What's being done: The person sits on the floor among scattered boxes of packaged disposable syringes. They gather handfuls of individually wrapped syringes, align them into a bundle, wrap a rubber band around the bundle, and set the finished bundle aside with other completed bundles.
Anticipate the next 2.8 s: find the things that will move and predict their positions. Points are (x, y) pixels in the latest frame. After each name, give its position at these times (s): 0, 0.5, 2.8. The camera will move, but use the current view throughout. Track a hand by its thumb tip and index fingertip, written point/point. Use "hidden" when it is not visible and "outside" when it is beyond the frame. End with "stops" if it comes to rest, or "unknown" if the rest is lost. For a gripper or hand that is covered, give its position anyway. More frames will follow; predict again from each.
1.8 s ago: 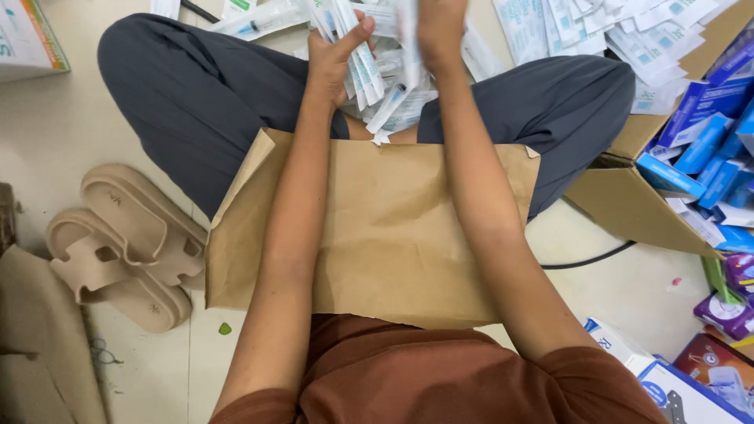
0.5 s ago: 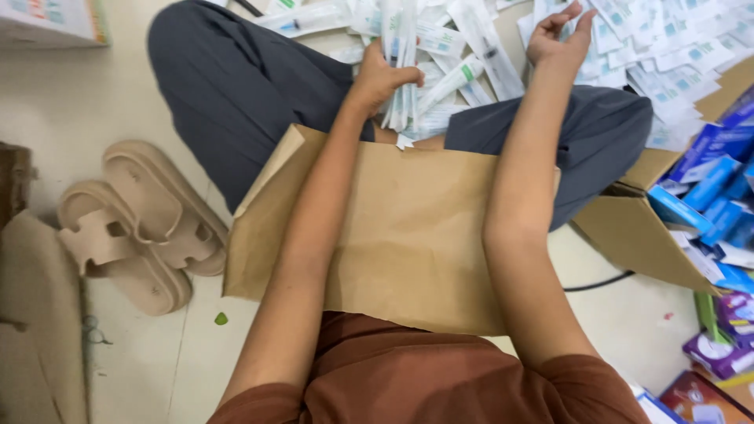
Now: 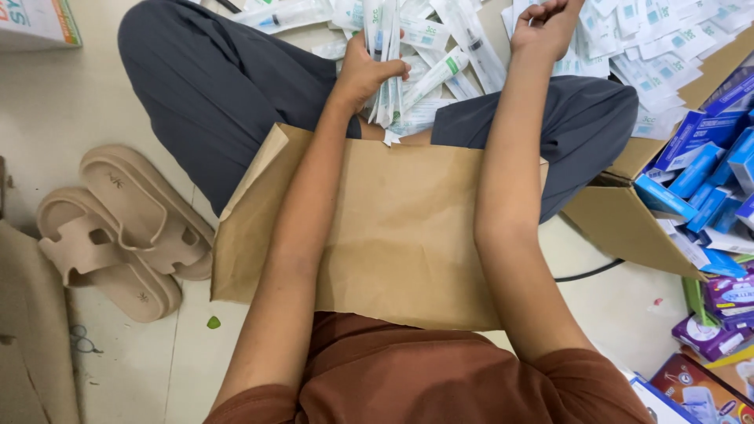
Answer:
bundle of wrapped syringes: (383, 49) (370, 45) (364, 49)
left hand: (405, 65)/(401, 37) (389, 48)/(381, 18) (378, 39)/(376, 33)

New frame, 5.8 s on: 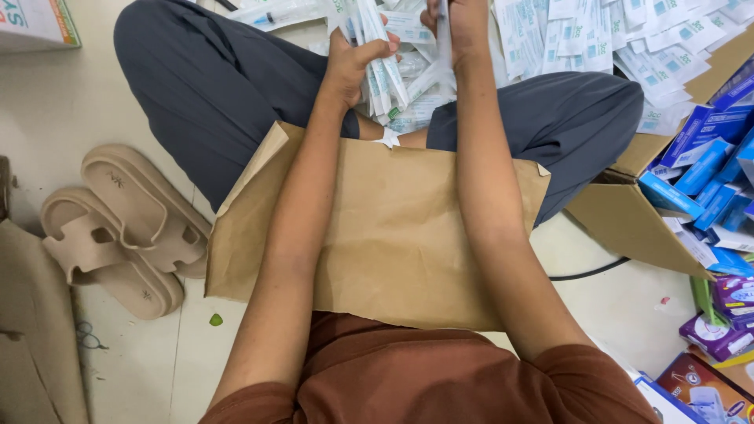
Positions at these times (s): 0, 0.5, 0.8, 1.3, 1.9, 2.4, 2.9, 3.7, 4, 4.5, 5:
bundle of wrapped syringes: (372, 47) (385, 49) (386, 50) (367, 45) (307, 21) (342, 31) (329, 17) (417, 46) (438, 21) (425, 30) (438, 22)
left hand: (387, 48)/(384, 20) (401, 56)/(396, 34) (402, 51)/(395, 29) (373, 29)/(363, 10) (327, 6)/(313, 1) (393, 35)/(368, 16) (369, 30)/(358, 11) (406, 58)/(393, 20) (421, 87)/(397, 6) (404, 68)/(391, 31) (424, 80)/(418, 5)
right hand: outside/(438, 4) outside/(407, 8) outside/(402, 14) outside/(409, 2) (330, 63)/(333, 10) (414, 31)/(388, 17) (392, 22)/(391, 10) (384, 29)/(398, 30) (395, 28)/(407, 19) (388, 31)/(396, 34) (405, 34)/(404, 28)

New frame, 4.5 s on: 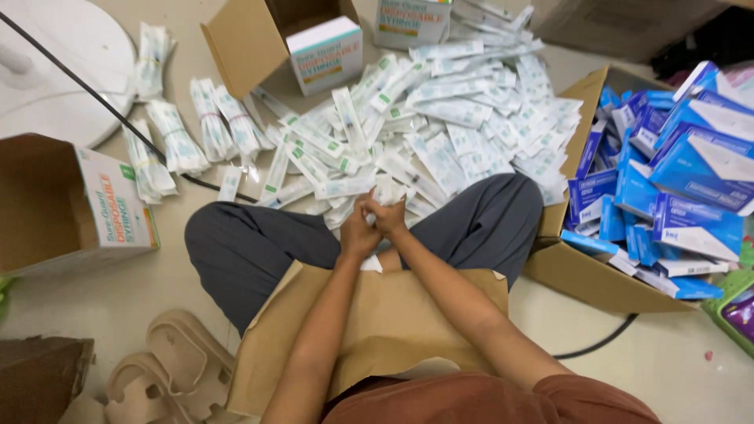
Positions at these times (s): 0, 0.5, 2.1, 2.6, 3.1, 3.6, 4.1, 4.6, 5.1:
bundle of wrapped syringes: (389, 194) (395, 188) (334, 186) (334, 189) (340, 188) (341, 208) (333, 207) (340, 210) (365, 207)
yellow rubber band: hidden hidden hidden hidden hidden (398, 192) (386, 215) (397, 194) (419, 188)
left hand: (382, 221)/(368, 200) (396, 224)/(379, 182) (370, 190)/(360, 190) (369, 195)/(361, 194) (366, 199)/(362, 193) (349, 210)/(351, 200) (329, 206)/(336, 191) (334, 209)/(344, 202) (361, 207)/(374, 206)

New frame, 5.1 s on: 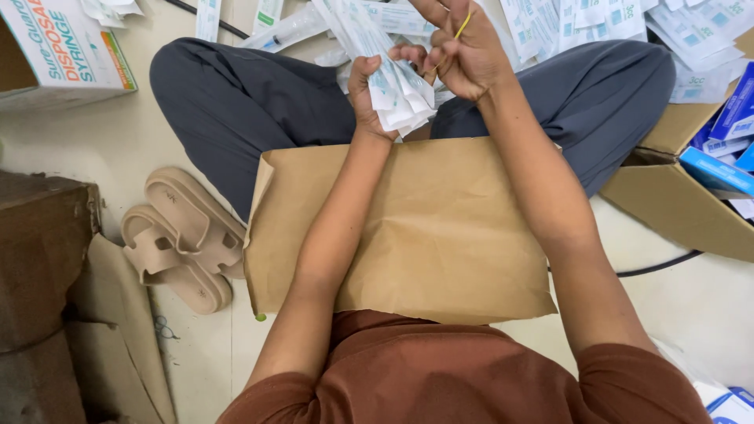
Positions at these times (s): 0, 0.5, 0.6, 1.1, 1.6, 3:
bundle of wrapped syringes: (377, 59) (396, 64) (407, 64) (418, 51) (416, 73) (426, 56)
yellow rubber band: (459, 29) (465, 27) (457, 30) (437, 35) (440, 28) hidden
left hand: (372, 60)/(391, 57) (413, 107)/(407, 92) (417, 108)/(411, 89) (430, 96)/(413, 69) (417, 53)/(406, 28) (408, 25)/(418, 38)
right hand: (455, 8)/outside (465, 19)/outside (451, 28)/(404, 11) (405, 30)/(405, 24) (418, 23)/(416, 13) (415, 42)/(413, 31)

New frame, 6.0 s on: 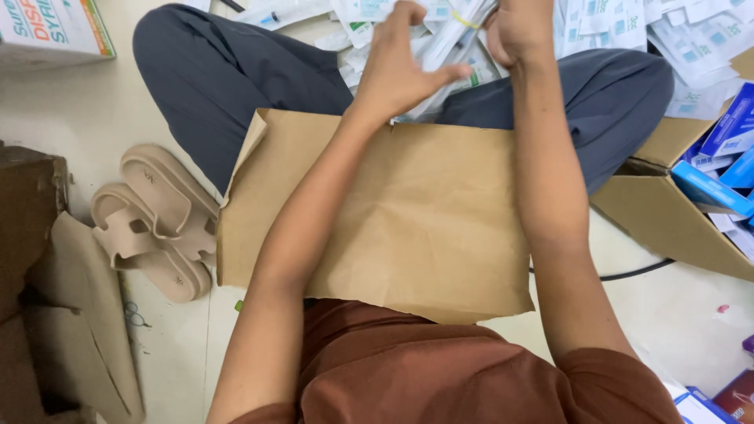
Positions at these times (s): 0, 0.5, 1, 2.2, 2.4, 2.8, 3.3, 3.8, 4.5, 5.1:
bundle of wrapped syringes: hidden (456, 38) (414, 36) (397, 19) (403, 26) (427, 11) (429, 33) (389, 19) (471, 8) outside
yellow rubber band: hidden (457, 29) outside outside outside (425, 2) (406, 7) (387, 13) outside hidden
left hand: (463, 72)/(420, 24) (462, 81)/(449, 53) (434, 62)/(434, 50) outside outside (451, 17)/(449, 6) outside outside outside outside

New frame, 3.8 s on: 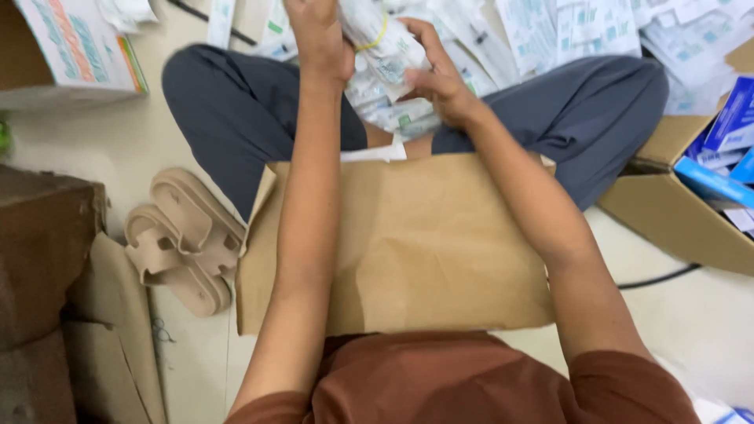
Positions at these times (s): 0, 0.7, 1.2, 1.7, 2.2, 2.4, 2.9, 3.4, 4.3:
bundle of wrapped syringes: (377, 41) (457, 25) (383, 20) hidden hidden hidden hidden hidden hidden
yellow rubber band: (375, 35) (449, 12) hidden hidden hidden hidden hidden hidden hidden
wrapped syringe with blue needle: (362, 41) (362, 41) (362, 41) (362, 41) (362, 41) (382, 38) (345, 84) (286, 70) (324, 82)
left hand: outside outside/(441, 6) outside unknown
right hand: (417, 67)/(404, 29) outside (491, 1)/(438, 11) (484, 8)/(448, 21) (453, 21)/(441, 26) (450, 23)/(438, 29) (462, 25)/(435, 15) (422, 55)/(422, 44) (399, 71)/(401, 59)

